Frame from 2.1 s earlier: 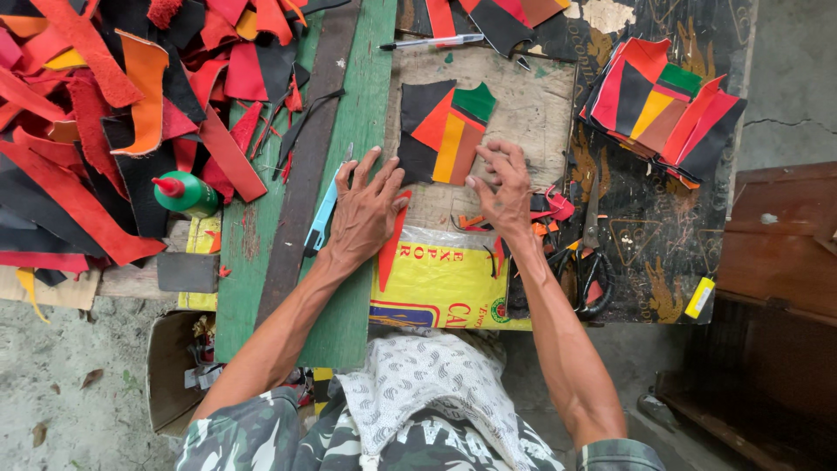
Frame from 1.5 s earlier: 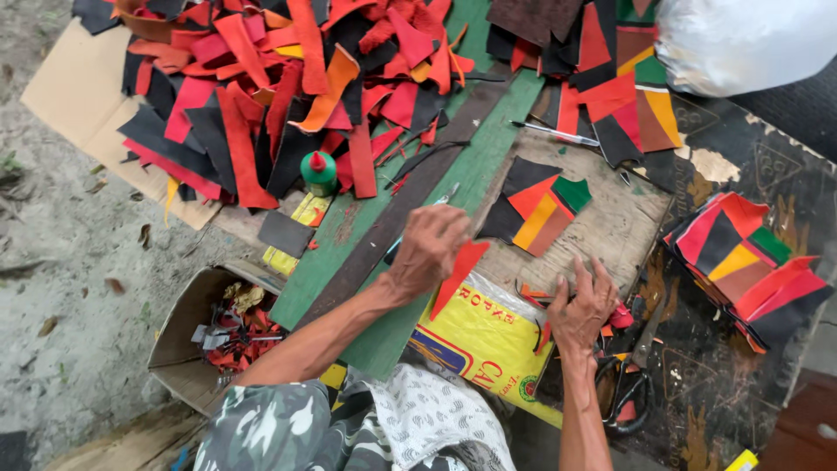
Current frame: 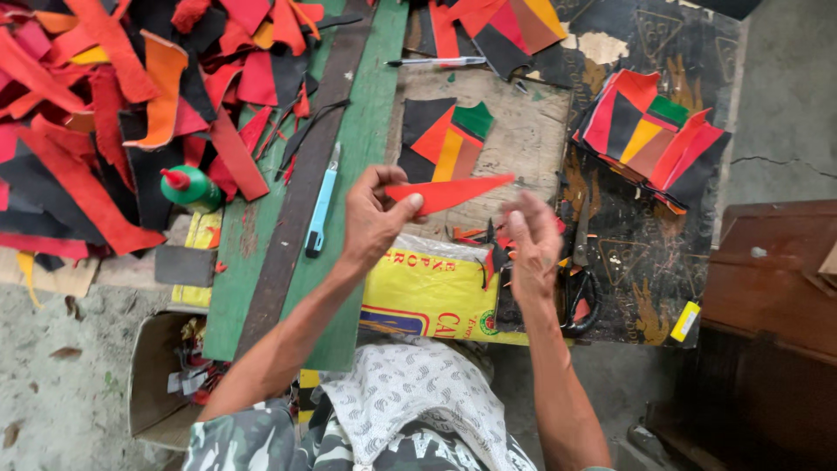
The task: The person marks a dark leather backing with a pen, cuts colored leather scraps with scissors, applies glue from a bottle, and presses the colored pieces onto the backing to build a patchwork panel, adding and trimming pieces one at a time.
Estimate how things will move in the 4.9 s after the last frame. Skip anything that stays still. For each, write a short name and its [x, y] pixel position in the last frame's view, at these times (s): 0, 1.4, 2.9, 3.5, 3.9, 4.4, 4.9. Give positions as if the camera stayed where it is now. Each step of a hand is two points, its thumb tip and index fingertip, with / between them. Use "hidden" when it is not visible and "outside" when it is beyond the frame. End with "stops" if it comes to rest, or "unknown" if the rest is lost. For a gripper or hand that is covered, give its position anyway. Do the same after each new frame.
red tapered leather piece: [447, 194] [521, 169] [500, 161] [501, 169] [510, 159] [509, 160] [506, 146]
left hand: [414, 200]/[404, 183] [476, 185]/[502, 132] [498, 185]/[508, 183] [498, 182]/[505, 188] [492, 175]/[493, 157] [473, 179]/[495, 132] [479, 169]/[501, 120]
right hand: [513, 214]/[519, 192] [516, 156]/[513, 146] [518, 177]/[528, 161] [542, 178]/[542, 183] [560, 236]/[558, 224] [503, 200]/[515, 163] [517, 176]/[532, 144]

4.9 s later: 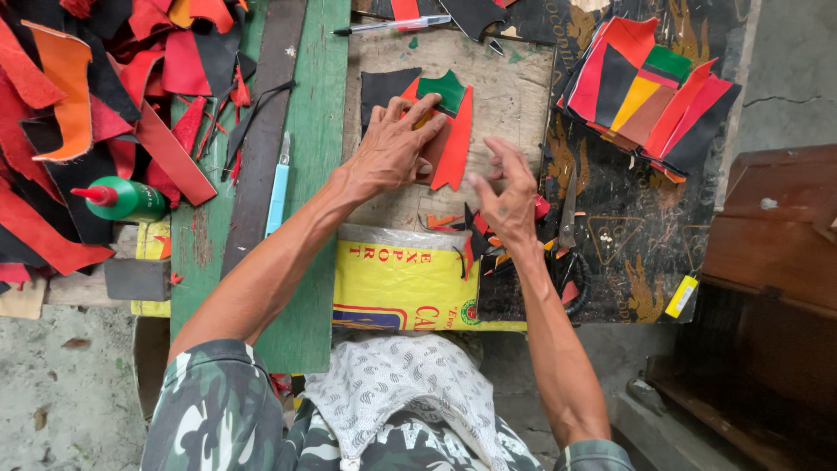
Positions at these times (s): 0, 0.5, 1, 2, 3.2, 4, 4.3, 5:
red tapered leather piece: [454, 147] [456, 140] [450, 159] [420, 160] [249, 171] [208, 162] [194, 160] [160, 155]
light blue utility knife: [277, 194] [277, 194] [277, 194] [278, 178] hidden [241, 279] [243, 283] [270, 299]
long dark metal ruler: [264, 144] [264, 144] [264, 144] [264, 144] [264, 144] [253, 182] [245, 184] [277, 203]
left hand: [425, 174]/[446, 117] [429, 166]/[459, 115] [421, 178]/[446, 134] [225, 224]/[207, 207] unknown
right hand: [467, 181]/[483, 143] [467, 180]/[465, 136] [477, 182]/[470, 149] [413, 162]/[438, 149] [308, 232]/[303, 219] [253, 204]/[237, 164] [243, 204]/[228, 165] [244, 188]/[226, 158]

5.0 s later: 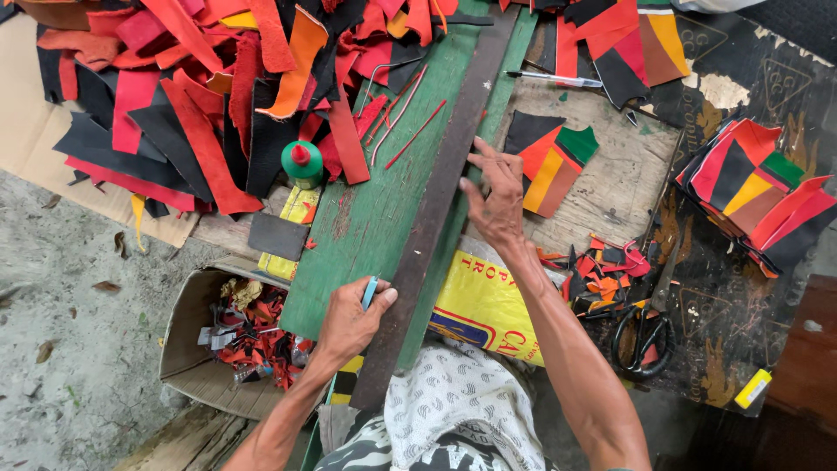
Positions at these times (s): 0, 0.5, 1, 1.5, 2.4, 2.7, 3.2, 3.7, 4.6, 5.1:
light blue utility knife: [370, 292] [377, 288] [379, 286] [378, 283] [278, 298] [281, 273] [263, 261] [247, 233] [252, 201] [253, 200]
long dark metal ruler: [437, 205] [439, 200] [439, 200] [438, 198] [451, 191] stops
green bottle with red nozzle: [302, 162] [302, 162] [302, 162] [302, 162] [302, 162] [302, 162] [302, 162] [363, 115] [333, 142] [327, 159]
left hand: [392, 292]/[387, 290] [398, 291]/[390, 290] [398, 288]/[389, 285] [397, 287]/[387, 287] [278, 269]/[292, 272] [277, 270]/[282, 264] [260, 240]/[275, 245] [287, 232]/[229, 202] [251, 213]/[243, 195] [253, 222]/[260, 209]
right hand: [469, 185]/[472, 157] [472, 159]/[480, 117] [454, 158]/[462, 119] [433, 182]/[460, 114] [438, 182]/[463, 112] [436, 180]/[460, 110] [319, 172]/[322, 110] [333, 138]/[352, 102] [343, 156]/[300, 124] [346, 163]/[302, 144]

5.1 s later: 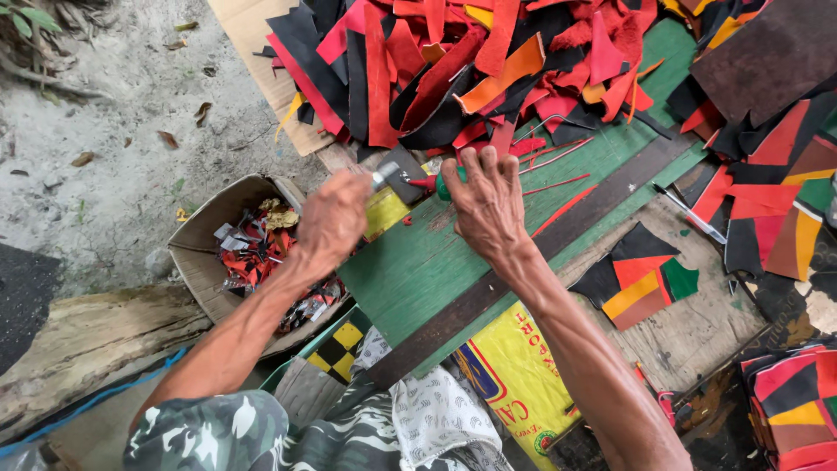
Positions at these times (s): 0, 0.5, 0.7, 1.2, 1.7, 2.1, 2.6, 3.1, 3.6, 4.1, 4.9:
light blue utility knife: [374, 181] [368, 178] [373, 177] [372, 217] [357, 224] [390, 204] [419, 122] [412, 89] [612, 323] [685, 326] [694, 329]
green bottle with red nozzle: [450, 183] [521, 187] [638, 170] [632, 136] [613, 145] stops
black tapered leather piece: hidden hidden hidden hidden hidden hidden hidden [466, 90] [689, 370] [774, 428] [707, 392]
left hand: [363, 198]/[374, 190] [363, 203]/[374, 188] [367, 203]/[375, 186] [372, 192]/[373, 207] [368, 199]/[369, 217] [385, 213]/[378, 210] [449, 138]/[430, 126] [458, 112]/[439, 86] [636, 356]/[633, 331] [694, 356]/[684, 337] [703, 360]/[690, 342]
right hand: [470, 200]/[450, 166] [506, 206]/[529, 169] [610, 182]/[657, 159] [624, 146]/[669, 123] [690, 311]/[697, 297] [697, 360]/[709, 346] [672, 364]/[688, 350] [658, 373]/[671, 360] [695, 386]/[715, 374] [800, 443]/[825, 455] [713, 422]/[734, 409]

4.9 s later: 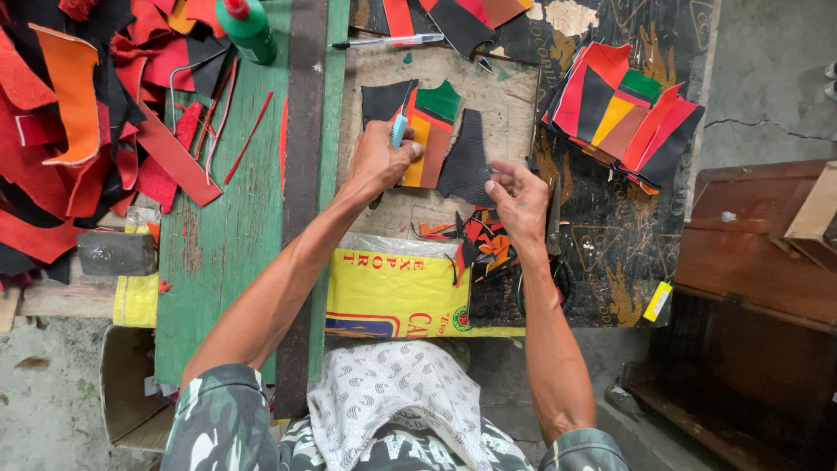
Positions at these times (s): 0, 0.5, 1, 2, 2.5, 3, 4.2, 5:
light blue utility knife: [399, 128] [403, 128] [408, 128] [411, 126] [413, 126] [413, 127] [218, 300] [223, 305]
long dark metal ruler: [299, 194] [299, 194] [299, 194] [299, 194] [299, 194] [299, 194] [296, 220] [312, 202]
black tapered leather piece: [466, 162] [464, 160] [464, 161] [462, 160] [462, 160] [461, 161] [387, 181] [331, 170]
left hand: [422, 147]/[414, 139] [425, 146]/[418, 139] [429, 147]/[422, 140] [431, 144]/[423, 137] [433, 145]/[425, 139] [433, 146]/[425, 139] [261, 314]/[237, 300] [248, 300]/[254, 301]
right hand: [485, 180]/[493, 156] [490, 181]/[492, 157] [502, 173]/[494, 157] [488, 180]/[489, 152] [501, 173]/[490, 153] [491, 175]/[490, 152] [373, 229]/[367, 201] [305, 199]/[307, 170]

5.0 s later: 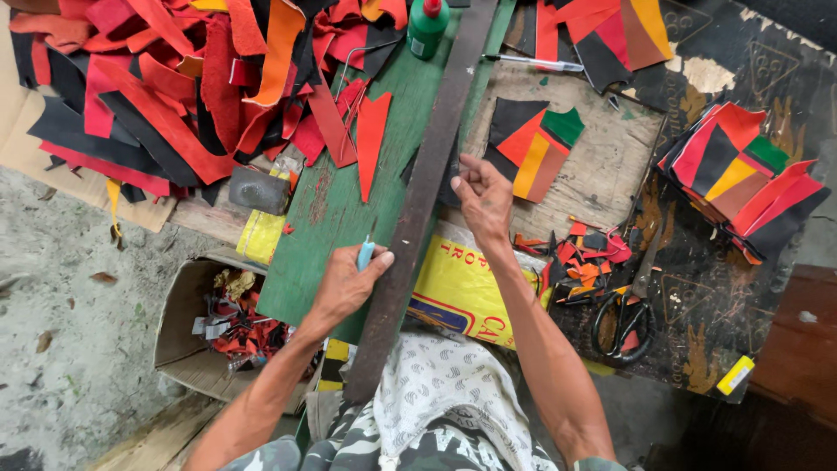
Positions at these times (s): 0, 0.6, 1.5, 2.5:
light blue utility knife: [366, 253] [364, 247] [361, 235] [406, 89]
long dark metal ruler: [424, 190] [415, 184] [409, 178] [429, 138]
black tapered leather piece: [433, 167] [429, 153] [418, 136] [418, 136]
left hand: [390, 254]/[389, 257] [380, 248]/[364, 262] [373, 239]/[359, 250] [411, 99]/[410, 91]
right hand: [455, 179]/[462, 155] [440, 169]/[449, 144] [433, 168]/[424, 106] [432, 137]/[450, 60]

